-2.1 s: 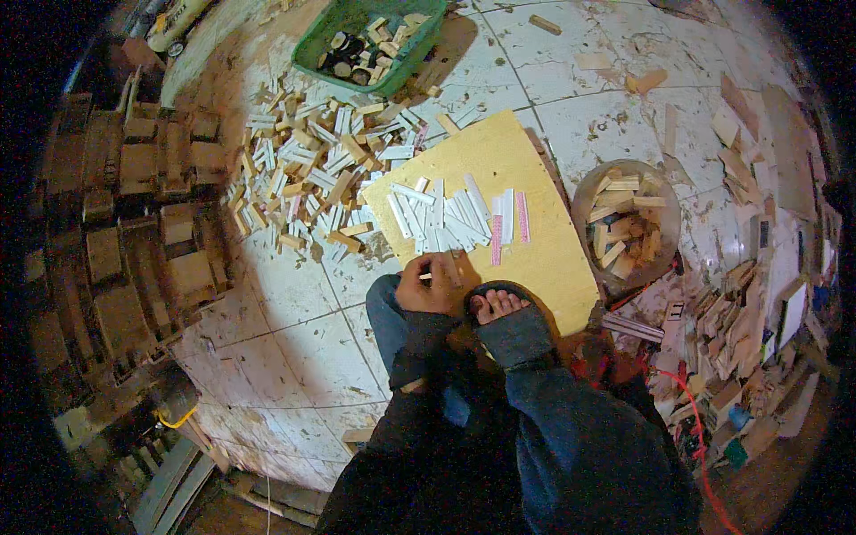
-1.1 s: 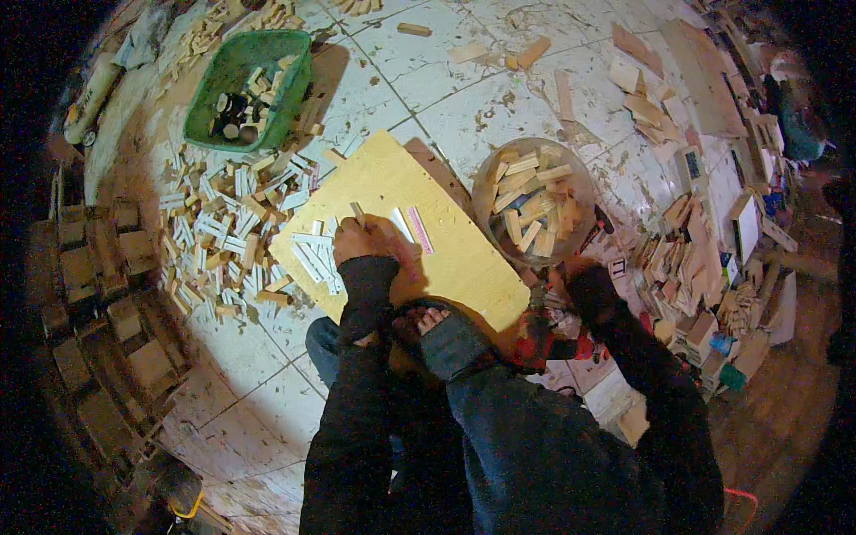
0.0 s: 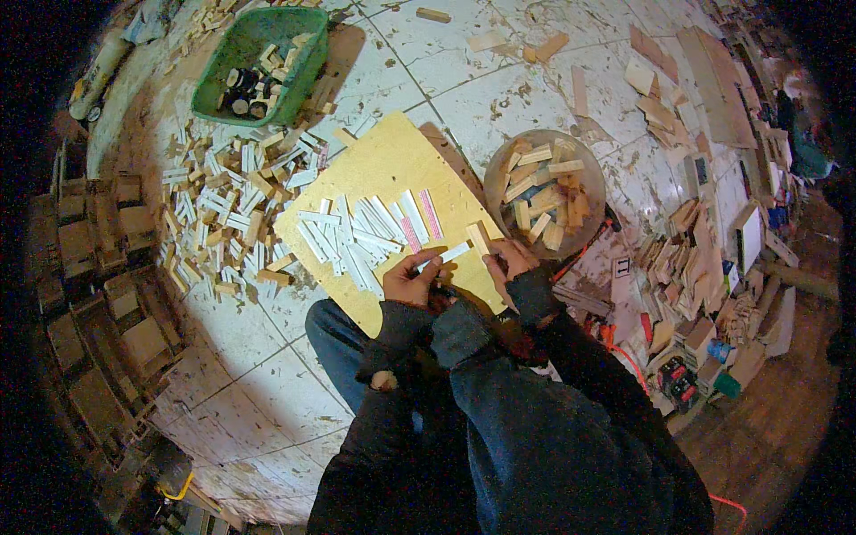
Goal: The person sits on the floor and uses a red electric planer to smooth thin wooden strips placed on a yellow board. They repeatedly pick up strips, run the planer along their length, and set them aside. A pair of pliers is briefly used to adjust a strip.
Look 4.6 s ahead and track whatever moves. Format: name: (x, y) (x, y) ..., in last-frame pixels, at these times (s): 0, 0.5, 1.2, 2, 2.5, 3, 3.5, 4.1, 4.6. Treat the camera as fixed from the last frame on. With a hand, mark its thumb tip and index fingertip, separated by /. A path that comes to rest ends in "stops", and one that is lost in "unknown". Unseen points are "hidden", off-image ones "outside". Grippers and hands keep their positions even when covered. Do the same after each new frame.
red and black nail gun: (524, 344) (524, 344) (545, 330) (411, 290) (518, 285) (565, 320) (568, 297) (507, 278) (491, 275)
thin white strip: (448, 255) (461, 250) (469, 249) (468, 251) (466, 244) (464, 254) stops
thin white strip: hidden hidden hidden hidden hidden hidden (446, 240) (466, 245) (468, 245)
left hand: (438, 259)/(440, 252) (451, 253)/(451, 248) (458, 257)/(459, 265) (464, 253)/(465, 263) (465, 239)/(463, 254) (312, 223)/(305, 203) (427, 262)/(432, 261) (460, 265)/(458, 272) (460, 263)/(460, 271)
right hand: (489, 257)/(495, 245) (518, 255)/(521, 242) (562, 331)/(563, 305) (514, 285)/(492, 258) (564, 272)/(555, 241) (568, 337)/(567, 312) (556, 320)/(556, 294) (535, 296)/(529, 272) (533, 295)/(535, 287)

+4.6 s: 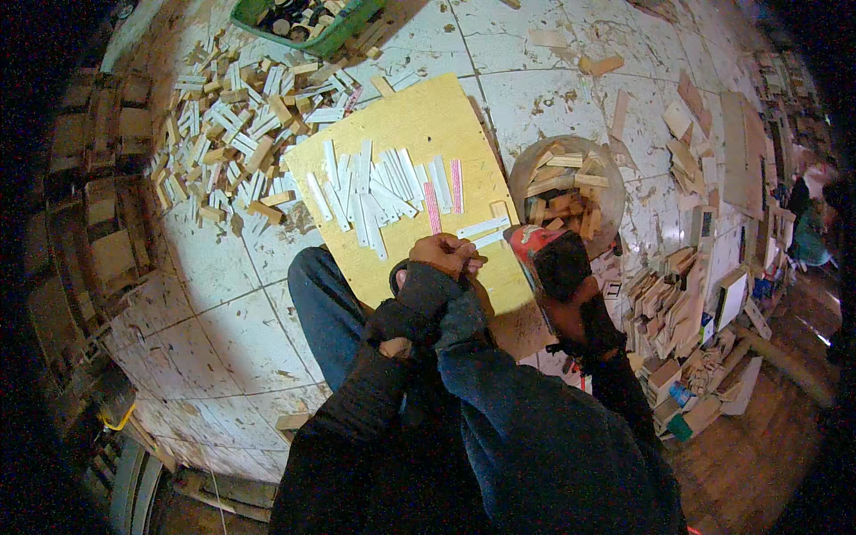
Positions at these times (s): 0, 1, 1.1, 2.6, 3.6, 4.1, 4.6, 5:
red and black nail gun: (551, 259) (559, 323) (554, 325) (558, 324) (543, 297) (530, 265) (529, 258) (574, 287)
thin white strip: hidden hidden hidden hidden (466, 250) (469, 248) (474, 249) (485, 234)
left hand: (469, 243)/(466, 252) (329, 196)/(327, 192) (368, 194)/(363, 189) (455, 171)/(438, 177) (455, 238)/(452, 234) (459, 232)/(452, 235) (458, 232)/(457, 233) (465, 229)/(458, 222)
right hand: (540, 293)/(543, 286) (549, 340)/(556, 320) (548, 341)/(555, 321) (535, 333)/(543, 314) (521, 328)/(527, 306) (509, 298)/(511, 271) (513, 289)/(515, 263) (544, 316)/(550, 295)

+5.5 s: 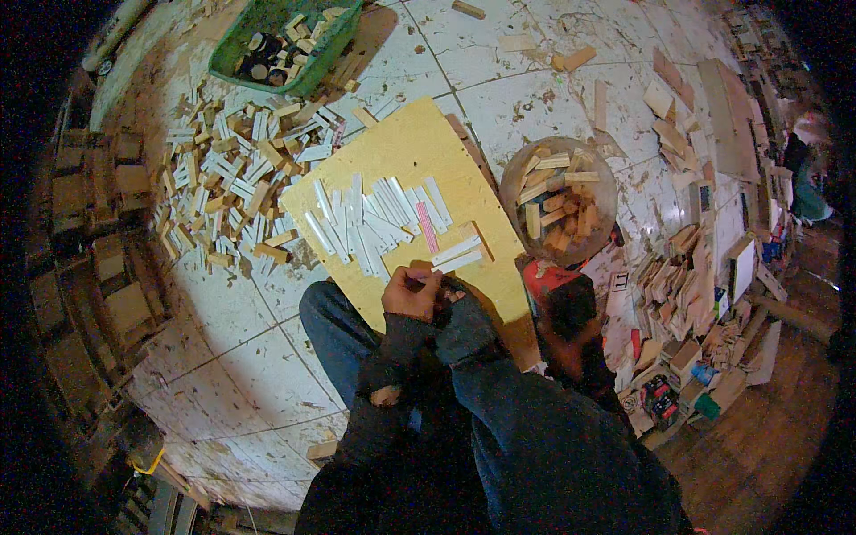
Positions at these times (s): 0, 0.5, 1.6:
red and black nail gun: (562, 297) (527, 279) (545, 340)
left hand: (435, 269)/(427, 272) (443, 271)/(438, 271) (455, 226)/(452, 219)
right hand: (541, 327)/(545, 305) (509, 306)/(511, 279) (542, 356)/(550, 323)

